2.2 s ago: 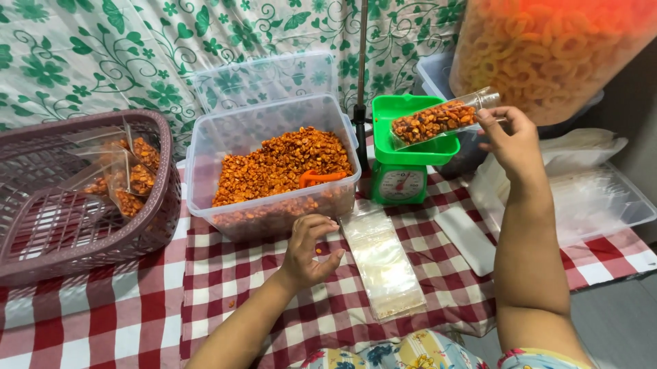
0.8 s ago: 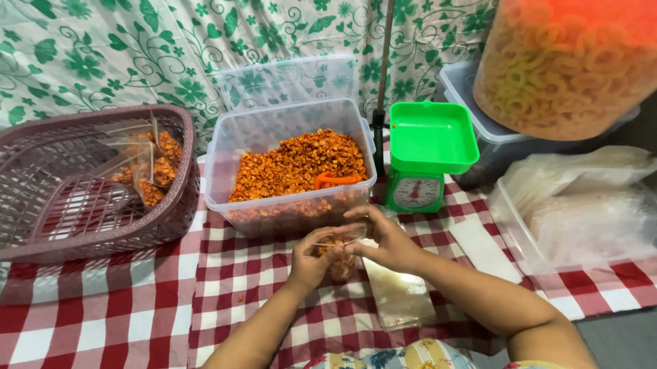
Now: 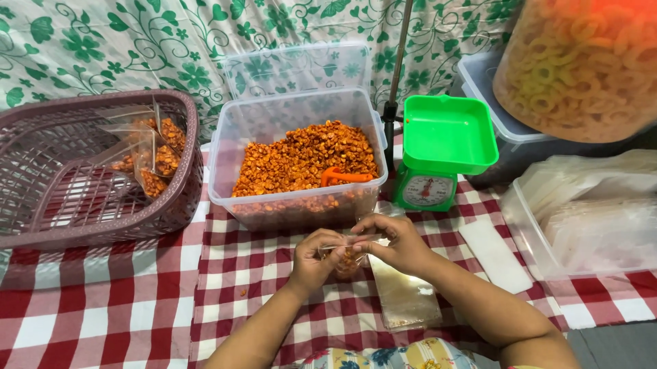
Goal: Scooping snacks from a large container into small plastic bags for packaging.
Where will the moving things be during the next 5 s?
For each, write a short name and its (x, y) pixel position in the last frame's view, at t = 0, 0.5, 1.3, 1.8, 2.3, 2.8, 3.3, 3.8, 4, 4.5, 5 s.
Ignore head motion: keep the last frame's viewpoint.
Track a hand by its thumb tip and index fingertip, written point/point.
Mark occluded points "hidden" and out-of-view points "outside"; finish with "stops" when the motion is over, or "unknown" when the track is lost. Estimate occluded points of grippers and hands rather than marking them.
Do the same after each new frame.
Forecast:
left hand: (346, 248)/(346, 244) (346, 247)/(345, 245) (338, 247)/(339, 244) (338, 246)/(339, 245) (333, 247)/(336, 245) (325, 240)/(328, 241) (322, 241)/(326, 242) (329, 248)/(321, 246) (326, 241)/(324, 242) (342, 281)/(348, 241) (330, 291)/(341, 261)
right hand: (351, 248)/(351, 230) (350, 250)/(347, 231) (346, 250)/(346, 235) (346, 250)/(347, 239) (345, 252)/(346, 228) (351, 246)/(354, 231) (360, 248)/(357, 236) (363, 252)/(358, 242) (368, 252)/(366, 242) (357, 258)/(359, 240) (362, 249)/(365, 242)

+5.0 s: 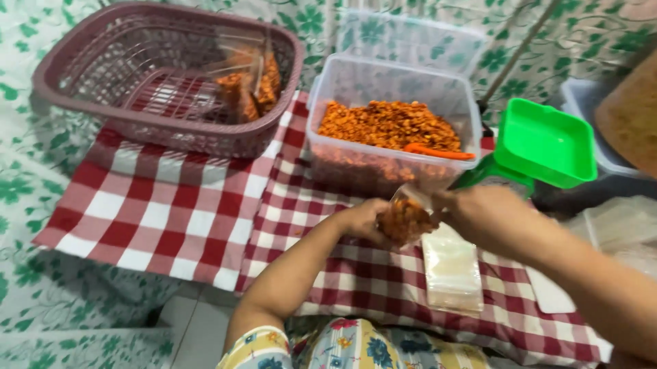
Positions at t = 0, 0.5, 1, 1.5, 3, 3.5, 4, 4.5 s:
small clear bag filled with orange snacks: (406, 217) (223, 58) (215, 98) (214, 97) (245, 93) stops
left hand: (393, 249)/(407, 226) (313, 230)/(323, 216) (313, 251)/(308, 256) (312, 251)/(309, 253) (443, 246)/(446, 209) (435, 236)/(437, 213) (433, 227)/(435, 219) (448, 222)/(449, 201)
right hand: (441, 218)/(444, 213) (253, 32)/(262, 39) (225, 84)/(225, 85) (242, 73)/(232, 75) (448, 240)/(446, 217) (448, 234)/(445, 215) (449, 231)/(451, 226) (461, 226)/(460, 224)

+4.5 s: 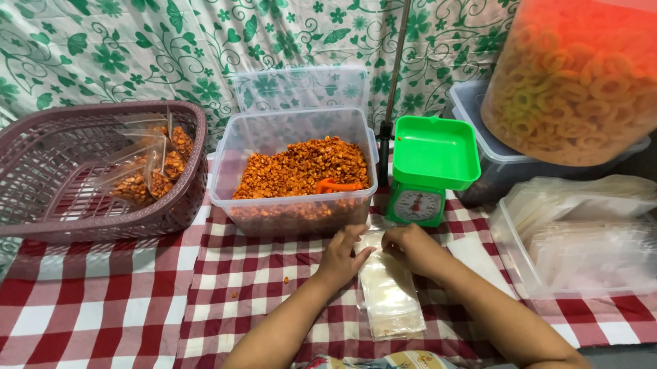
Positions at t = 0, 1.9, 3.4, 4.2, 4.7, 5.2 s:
empty clear zip bag: (384, 275) (329, 265) (329, 237) stops
left hand: (373, 250)/(367, 229) (357, 295)/(333, 221) (329, 257)/(302, 210) (289, 247)/(287, 234) (296, 242)/(285, 239) (294, 238)/(283, 238)
right hand: (387, 250)/(385, 249) (343, 308)/(306, 309) (345, 253)/(341, 234) (357, 252)/(351, 231) stops

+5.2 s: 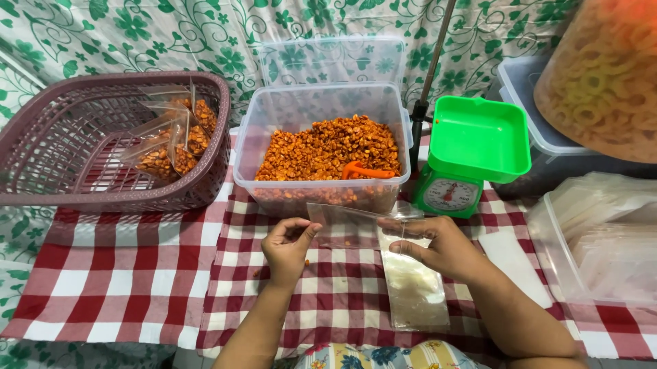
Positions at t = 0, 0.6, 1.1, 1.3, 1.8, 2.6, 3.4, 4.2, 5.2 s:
left hand: (320, 224)/(308, 224) (319, 223)/(309, 223) (316, 220)/(317, 222) (313, 219)/(313, 220) (313, 220)/(321, 219) (313, 220)/(320, 225) (313, 226)/(312, 230) (316, 233)/(318, 219) (319, 236)/(318, 226)
right hand: (386, 247)/(379, 225) (384, 244)/(376, 224) (382, 245)/(375, 225) (383, 244)/(376, 224) (384, 244)/(376, 223) (388, 240)/(382, 222) (395, 247)/(384, 219) (401, 238)/(387, 217) (401, 241)/(385, 220)

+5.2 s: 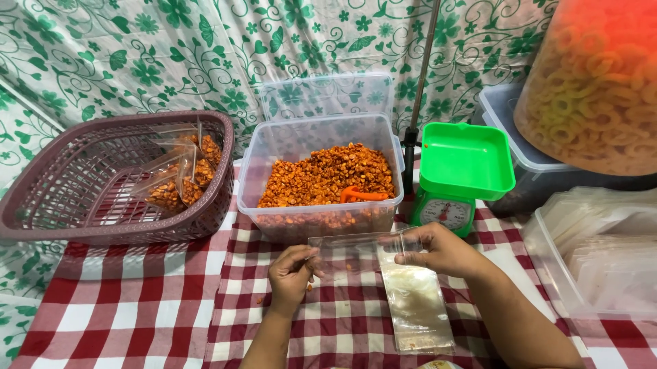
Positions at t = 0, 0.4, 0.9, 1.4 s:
right hand: (395, 262)/(380, 243) (394, 262)/(379, 242) (399, 262)/(394, 257) (394, 262)/(381, 244)

